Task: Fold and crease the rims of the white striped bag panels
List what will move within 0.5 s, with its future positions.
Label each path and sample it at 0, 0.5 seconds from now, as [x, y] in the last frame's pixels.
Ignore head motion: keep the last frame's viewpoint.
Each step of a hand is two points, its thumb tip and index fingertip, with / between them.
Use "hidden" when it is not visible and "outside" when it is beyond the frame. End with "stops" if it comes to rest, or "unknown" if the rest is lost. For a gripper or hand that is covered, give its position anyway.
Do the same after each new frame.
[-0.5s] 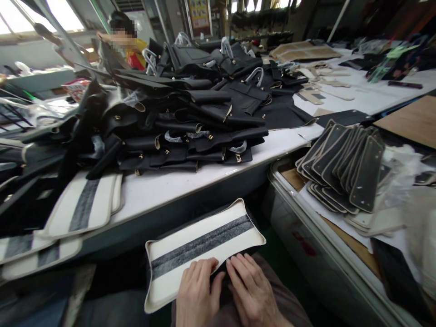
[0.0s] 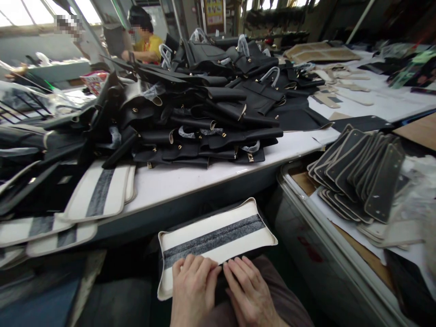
left hand: [215, 269]/[214, 273] [194, 284]/[194, 283]
right hand: [237, 291]/[226, 269] [224, 292]/[215, 274]

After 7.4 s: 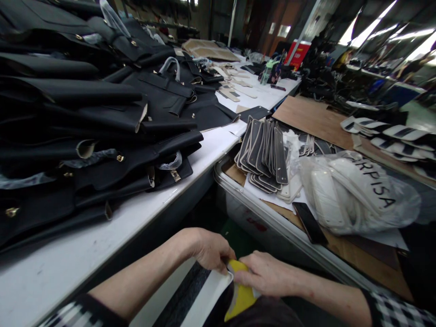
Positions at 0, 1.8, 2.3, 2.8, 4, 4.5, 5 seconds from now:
white bag panel with dark stripe: [185, 296] [181, 310] [176, 319] [181, 310] [189, 287] [185, 297] [187, 292]
yellow forked creasing tool: [243, 289] [210, 307] outside [233, 258] hidden hidden hidden
left hand: [222, 280]/[233, 271] [225, 282]/[219, 263] [228, 279]/[221, 260] [219, 261]/[221, 250] [183, 250]/[189, 259] [186, 243]/[192, 247] [188, 247]/[182, 264]
right hand: [232, 276]/[246, 283] [210, 277]/[212, 300] outside [224, 259]/[219, 256] unknown

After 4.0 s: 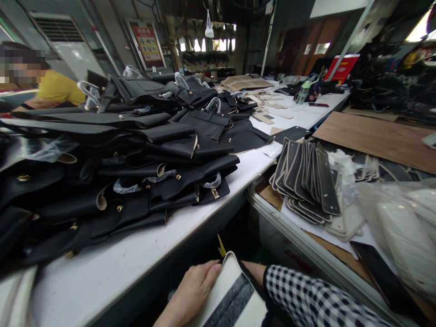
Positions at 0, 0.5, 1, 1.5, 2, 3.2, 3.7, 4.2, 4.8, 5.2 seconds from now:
white bag panel with dark stripe: [226, 305] [223, 314] [224, 310] [224, 310] [225, 306] [228, 307] [226, 315] outside outside outside
yellow forked creasing tool: hidden hidden hidden [240, 238] [243, 242] [246, 253] [246, 268] [249, 278] [249, 266] [245, 267]
left hand: [222, 265]/[225, 277] [225, 259]/[229, 265] [226, 263]/[219, 279] [227, 263]/[217, 242] [228, 261]/[231, 256] [227, 260]/[228, 262] [228, 261]/[230, 262] [228, 260]/[230, 264] [228, 261]/[230, 260] [230, 261]/[227, 270]

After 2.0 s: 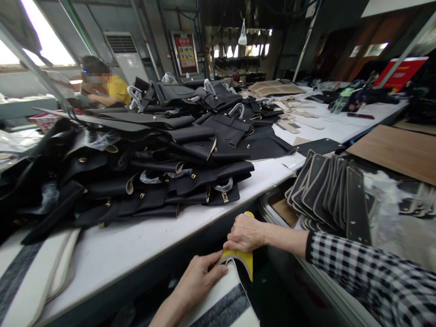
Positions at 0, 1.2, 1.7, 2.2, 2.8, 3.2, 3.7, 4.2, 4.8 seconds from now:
white bag panel with dark stripe: [217, 311] [220, 313] [217, 320] outside outside outside stops
yellow forked creasing tool: [245, 253] [246, 265] [245, 280] [245, 291] [248, 279] [244, 278] [247, 286] [248, 264] [236, 270]
left hand: [226, 268]/[231, 263] [226, 266]/[227, 268] [227, 267]/[229, 270] [226, 266]/[229, 271] [227, 267]/[229, 267] [229, 268]/[225, 276] [233, 272]/[235, 268] [232, 271]/[235, 262] [227, 278]/[224, 265]
right hand: [224, 247]/[238, 243] [226, 249]/[238, 253] [228, 258]/[236, 262] [231, 263]/[241, 270] [241, 251]/[250, 273] [238, 255]/[242, 260] [241, 259]/[250, 283] [234, 270]/[236, 259] [229, 283]/[229, 257]

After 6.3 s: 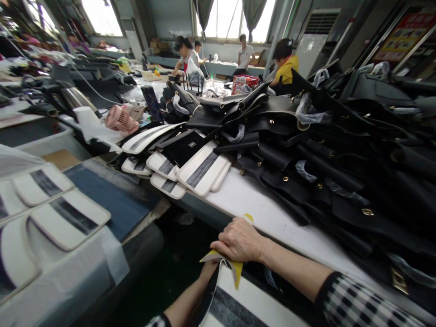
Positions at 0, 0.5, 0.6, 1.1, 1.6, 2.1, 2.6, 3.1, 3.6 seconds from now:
white bag panel with dark stripe: [255, 318] [253, 318] [253, 319] [254, 320] [256, 323] outside outside outside [258, 325]
yellow forked creasing tool: [233, 259] [234, 259] [235, 260] [238, 263] [239, 267] [241, 284] [247, 291] [256, 267] [238, 248]
right hand: [212, 244]/[226, 247] [211, 251]/[225, 248] [211, 251]/[225, 248] [214, 253]/[228, 250] [215, 254]/[230, 252] [218, 261]/[233, 266] [228, 262]/[240, 273] [244, 243]/[249, 264] [230, 268]/[222, 249]

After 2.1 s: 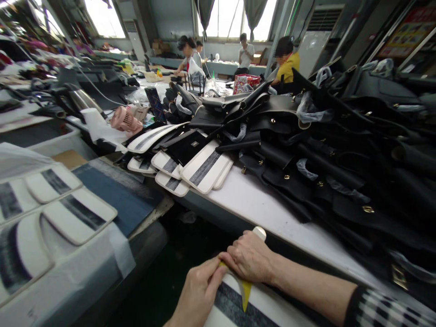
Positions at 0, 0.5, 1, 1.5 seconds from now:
yellow forked creasing tool: [243, 276] [249, 283] [257, 261] [240, 243]
left hand: [225, 266]/[230, 263] [230, 256]/[235, 251] [231, 260]/[238, 252] [229, 263]/[240, 254]
right hand: [221, 254]/[235, 260] [231, 256]/[242, 266] [245, 238]/[250, 258] [233, 261]/[224, 244]

